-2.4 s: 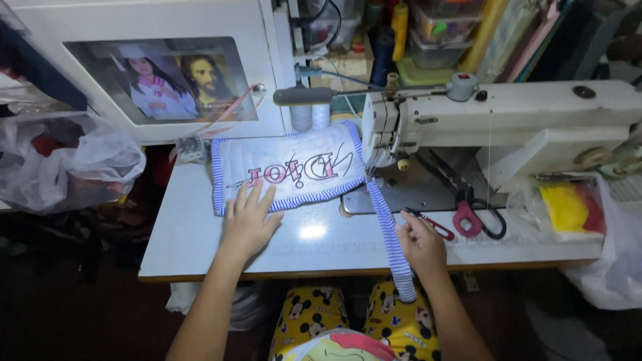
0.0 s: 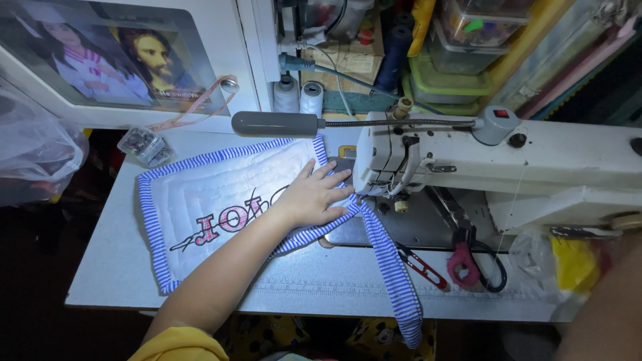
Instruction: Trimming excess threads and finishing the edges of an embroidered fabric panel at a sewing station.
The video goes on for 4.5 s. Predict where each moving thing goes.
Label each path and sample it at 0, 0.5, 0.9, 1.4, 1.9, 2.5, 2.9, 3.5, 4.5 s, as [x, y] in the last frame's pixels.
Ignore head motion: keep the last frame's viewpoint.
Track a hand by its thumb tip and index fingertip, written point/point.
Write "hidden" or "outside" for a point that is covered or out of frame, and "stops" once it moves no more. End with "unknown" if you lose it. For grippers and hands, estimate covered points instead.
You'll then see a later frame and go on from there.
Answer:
white embroidered fabric panel with striped border: [241, 209] [241, 211] [237, 213] [225, 227] [221, 226] [217, 226] [217, 227] [217, 228] [186, 239]
blue and white striped binding strip: [392, 273] [391, 272] [390, 275] [370, 288] [364, 289] [364, 289] [364, 289] [361, 291] [311, 316]
red thread snips: [424, 269] [424, 269] [424, 269] [424, 269] [389, 256] [370, 242] [365, 235] [417, 249] [417, 249]
large scissors with pink and black handles: [461, 237] [461, 237] [461, 237] [461, 237] [461, 237] [461, 237] [461, 237] [460, 233] [473, 256]
left hand: [346, 210]/[355, 189] [345, 221]/[352, 197] [339, 232]/[347, 208] [327, 265]/[353, 223] [323, 263]/[364, 210] [322, 265]/[360, 206] [322, 266]/[354, 211] [330, 254]/[336, 236] [287, 334]/[283, 330]

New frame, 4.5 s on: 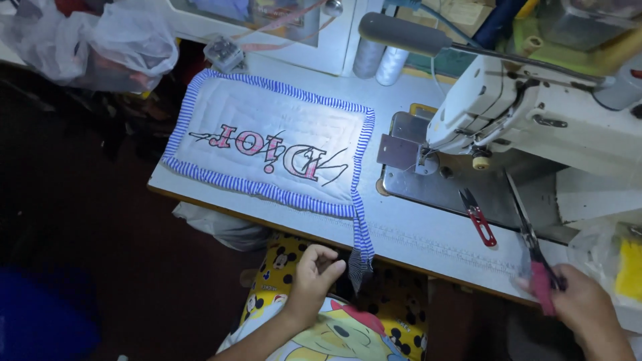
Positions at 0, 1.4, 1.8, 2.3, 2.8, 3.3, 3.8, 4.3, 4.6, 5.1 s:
blue and white striped binding strip: [362, 251] [335, 302] [332, 301] [330, 304] [333, 309] [383, 293] [562, 296] outside outside [616, 341]
large scissors with pink and black handles: [530, 241] [418, 282] [403, 275] [403, 278] [422, 280] [420, 198] [430, 200] stops
clear plastic bag with yellow and red contents: [617, 261] [617, 261] [617, 261] [617, 261] [617, 261] [617, 261] [617, 261] [617, 261] [608, 259] outside
left hand: [338, 260]/[333, 257] [340, 269]/[346, 265] [340, 266]/[332, 280] [338, 268]/[341, 274] [342, 288]/[346, 293] [396, 272]/[392, 262] [444, 231]/[446, 201] [338, 220]/[336, 205] [316, 210]/[313, 201] outside
right hand: [519, 284]/[542, 286] [438, 323]/[442, 279] [423, 317]/[420, 302] [420, 321]/[433, 315] [443, 316]/[458, 311] [427, 244]/[443, 227] [633, 341]/[630, 314] outside [639, 285]/outside outside/[639, 358]

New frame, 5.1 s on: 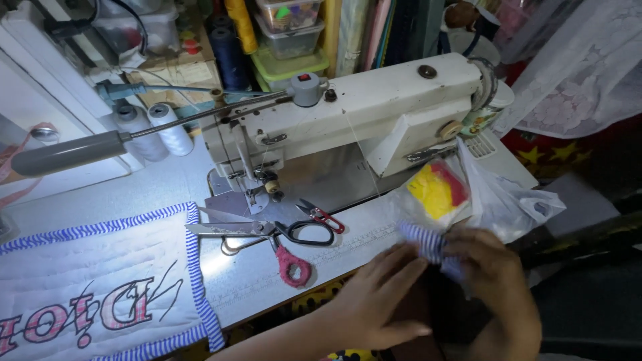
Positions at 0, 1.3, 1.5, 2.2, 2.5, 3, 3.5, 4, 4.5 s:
white embroidered fabric panel with striped border: [84, 295] [84, 295] [84, 295] [84, 295] [84, 295] [85, 315] [90, 317] [87, 310] [77, 313]
blue and white striped binding strip: [431, 246] [435, 225] [443, 221] hidden hidden hidden hidden hidden hidden
large scissors with pink and black handles: [267, 231] [267, 231] [267, 231] [267, 231] [267, 231] [280, 230] [311, 243] [373, 204] [364, 192]
clear plastic bag with yellow and red contents: [436, 191] [434, 188] [446, 185] [436, 176] [428, 195] stops
left hand: [423, 325]/[417, 259] [427, 211]/[416, 197] [435, 207]/[424, 181] [447, 226]/[450, 206] [268, 323]/[275, 300] [165, 297]/[148, 268] [185, 267]/[191, 254] [233, 246]/[234, 235] [205, 219]/[203, 218]
right hand: [461, 261]/[444, 249] [445, 208]/[445, 210] [459, 202]/[451, 199] unknown

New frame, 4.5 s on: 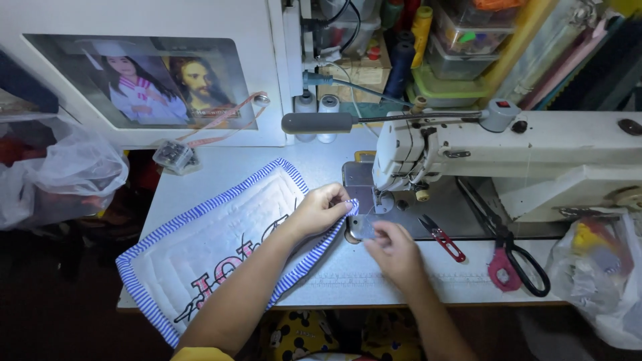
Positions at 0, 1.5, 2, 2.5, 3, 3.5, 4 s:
left hand: [349, 206]/[346, 204] [348, 212]/[350, 208] [348, 215]/[353, 209] [356, 224]/[360, 214] [349, 215]/[355, 216] [341, 210]/[348, 216] [344, 212]/[346, 217]
right hand: [366, 244]/[373, 227] [357, 220]/[358, 214] [357, 222]/[357, 216] [359, 220]/[359, 219] [361, 222]/[359, 218] [358, 220]/[357, 216] [350, 221]/[356, 215]

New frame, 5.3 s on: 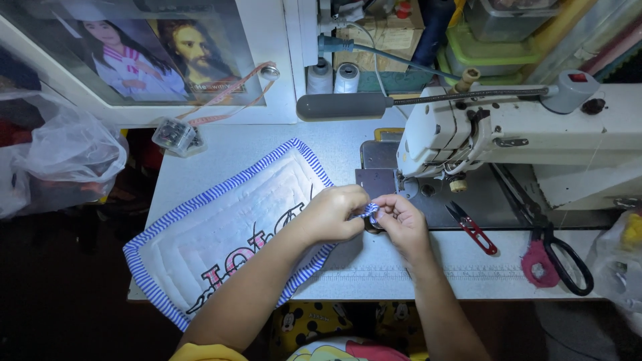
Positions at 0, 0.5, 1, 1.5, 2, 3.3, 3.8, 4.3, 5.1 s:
left hand: [362, 219]/[360, 219] [362, 214]/[368, 202] [366, 220]/[370, 202] [364, 214]/[365, 207] [361, 206]/[373, 204] [364, 207]/[365, 207] [364, 214]/[370, 198] [362, 217]/[372, 199] [363, 213]/[370, 203]

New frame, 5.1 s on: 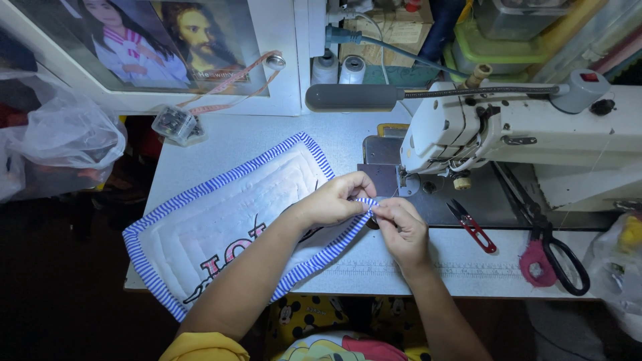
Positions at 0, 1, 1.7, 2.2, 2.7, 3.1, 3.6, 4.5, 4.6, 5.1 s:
white embroidered fabric panel with striped border: [246, 223] [246, 227] [322, 266] [330, 238] [330, 238] [331, 241] stops
left hand: [367, 208]/[375, 198] [364, 193]/[364, 192] [330, 164]/[337, 155] [340, 146]/[349, 138] [345, 148]/[350, 133] [349, 153]/[346, 127] [349, 152]/[355, 148] [352, 155]/[352, 150] [349, 154]/[351, 151] [339, 157]/[343, 154]
right hand: [376, 213]/[371, 208] [384, 209]/[381, 197] [370, 181]/[365, 146] [361, 138]/[353, 128] [364, 145]/[359, 139] [365, 136]/[359, 130] [360, 146]/[359, 135] [360, 145]/[351, 146] [351, 152]/[349, 149] [364, 143]/[357, 152]

